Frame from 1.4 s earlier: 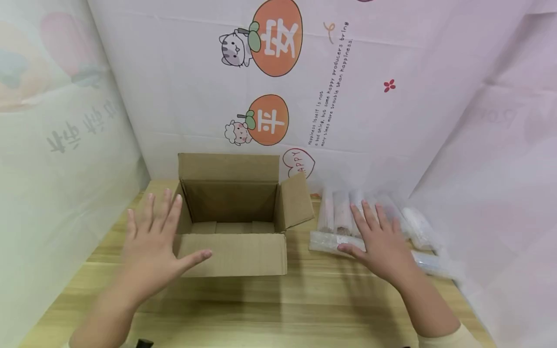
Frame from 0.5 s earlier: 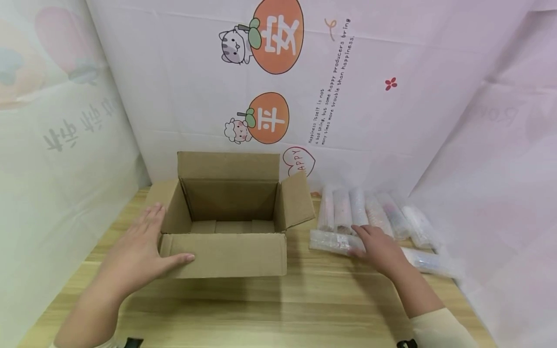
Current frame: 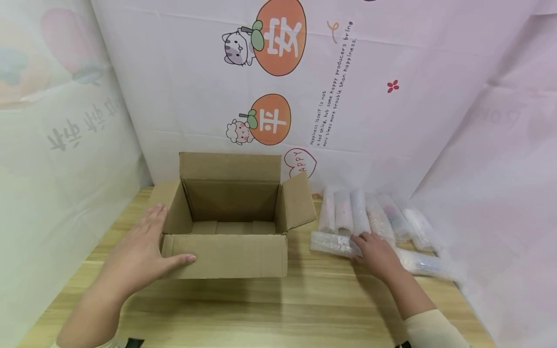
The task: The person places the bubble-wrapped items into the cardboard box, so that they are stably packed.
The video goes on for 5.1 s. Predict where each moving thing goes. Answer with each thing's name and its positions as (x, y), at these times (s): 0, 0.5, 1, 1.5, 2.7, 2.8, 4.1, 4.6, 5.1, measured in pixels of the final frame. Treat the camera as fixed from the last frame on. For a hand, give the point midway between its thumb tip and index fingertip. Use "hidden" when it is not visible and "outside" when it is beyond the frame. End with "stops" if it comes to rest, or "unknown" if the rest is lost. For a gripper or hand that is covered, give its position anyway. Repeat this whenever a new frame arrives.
slim silvery bubble-wrapped item: (341, 246) (340, 245) (341, 236) (350, 223) (321, 172) (309, 174) (232, 169) (224, 180) (235, 231)
right hand: (357, 248) (358, 247) (361, 237) (373, 223) (347, 177) (336, 178) (256, 168) (249, 180) (250, 182)

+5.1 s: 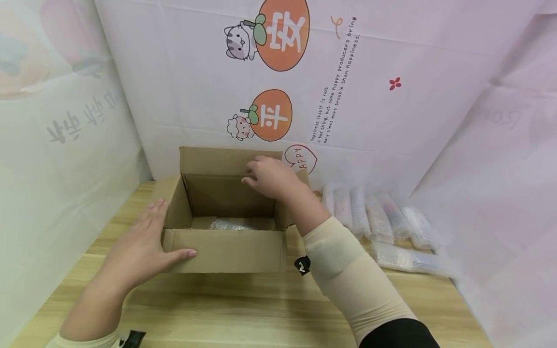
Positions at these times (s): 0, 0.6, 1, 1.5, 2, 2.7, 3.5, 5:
bubble-wrapped item with blue end: (414, 260) (414, 260) (414, 260) (414, 260) (414, 260) (414, 260) (418, 259) (411, 222)
right hand: (251, 178) (288, 162) (332, 164) (376, 182) (404, 208) (413, 248) (413, 258) (401, 222)

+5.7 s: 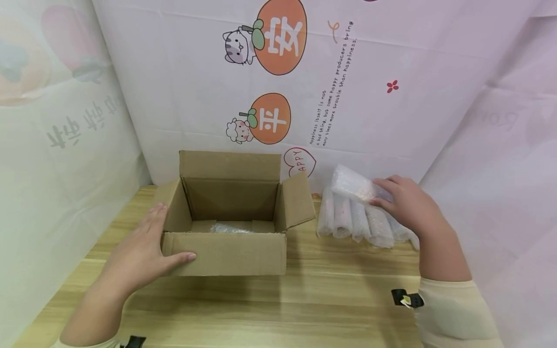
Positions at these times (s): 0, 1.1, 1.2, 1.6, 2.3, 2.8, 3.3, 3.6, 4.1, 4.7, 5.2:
bubble-wrapped item with blue end: (366, 189) (311, 152) (302, 149) (273, 146) (237, 162) (231, 176) (235, 220) stops
right hand: (377, 192) (322, 155) (315, 153) (287, 148) (248, 166) (240, 177) (240, 173) (255, 166) (304, 150) (340, 166) (339, 189)

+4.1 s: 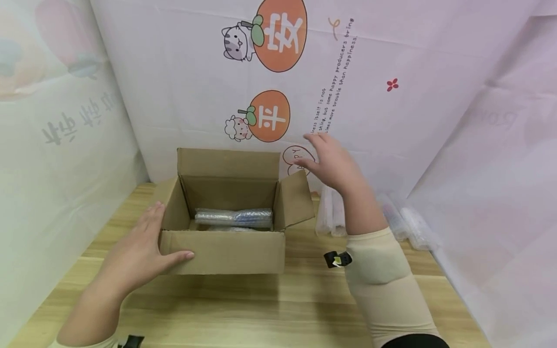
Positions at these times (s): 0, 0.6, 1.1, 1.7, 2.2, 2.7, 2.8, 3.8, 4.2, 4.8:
slim pinkish bubble-wrapped item: (325, 209) (325, 209) (325, 209) (325, 209) (326, 209) (325, 209) (325, 208) (340, 193) (341, 176) (319, 155)
right hand: (303, 148) (340, 165) (338, 187) (333, 200) (329, 209) (331, 213) (332, 213) (353, 199) (358, 184) (338, 165)

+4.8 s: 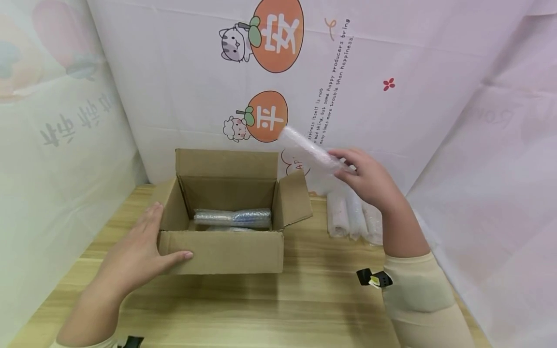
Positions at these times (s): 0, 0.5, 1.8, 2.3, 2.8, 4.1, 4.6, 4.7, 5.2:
slim pinkish bubble-wrapped item: (316, 153) (281, 154) (228, 173) (233, 214) stops
right hand: (336, 164) (305, 159) (248, 169) (261, 164) (305, 142) (341, 197) (341, 213) (340, 215) (340, 218)

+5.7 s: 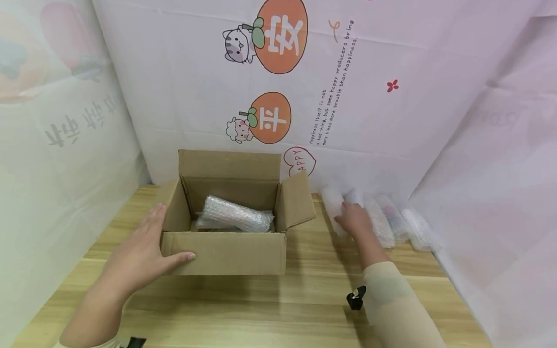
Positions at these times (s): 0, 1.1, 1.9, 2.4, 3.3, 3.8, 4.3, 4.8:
thick pink bubble-wrapped item: (335, 211) (328, 163) (290, 146) (252, 160) (252, 230) stops
right hand: (345, 210) (346, 172) (312, 153) (277, 162) (260, 173) (296, 161) (342, 172) (365, 188)

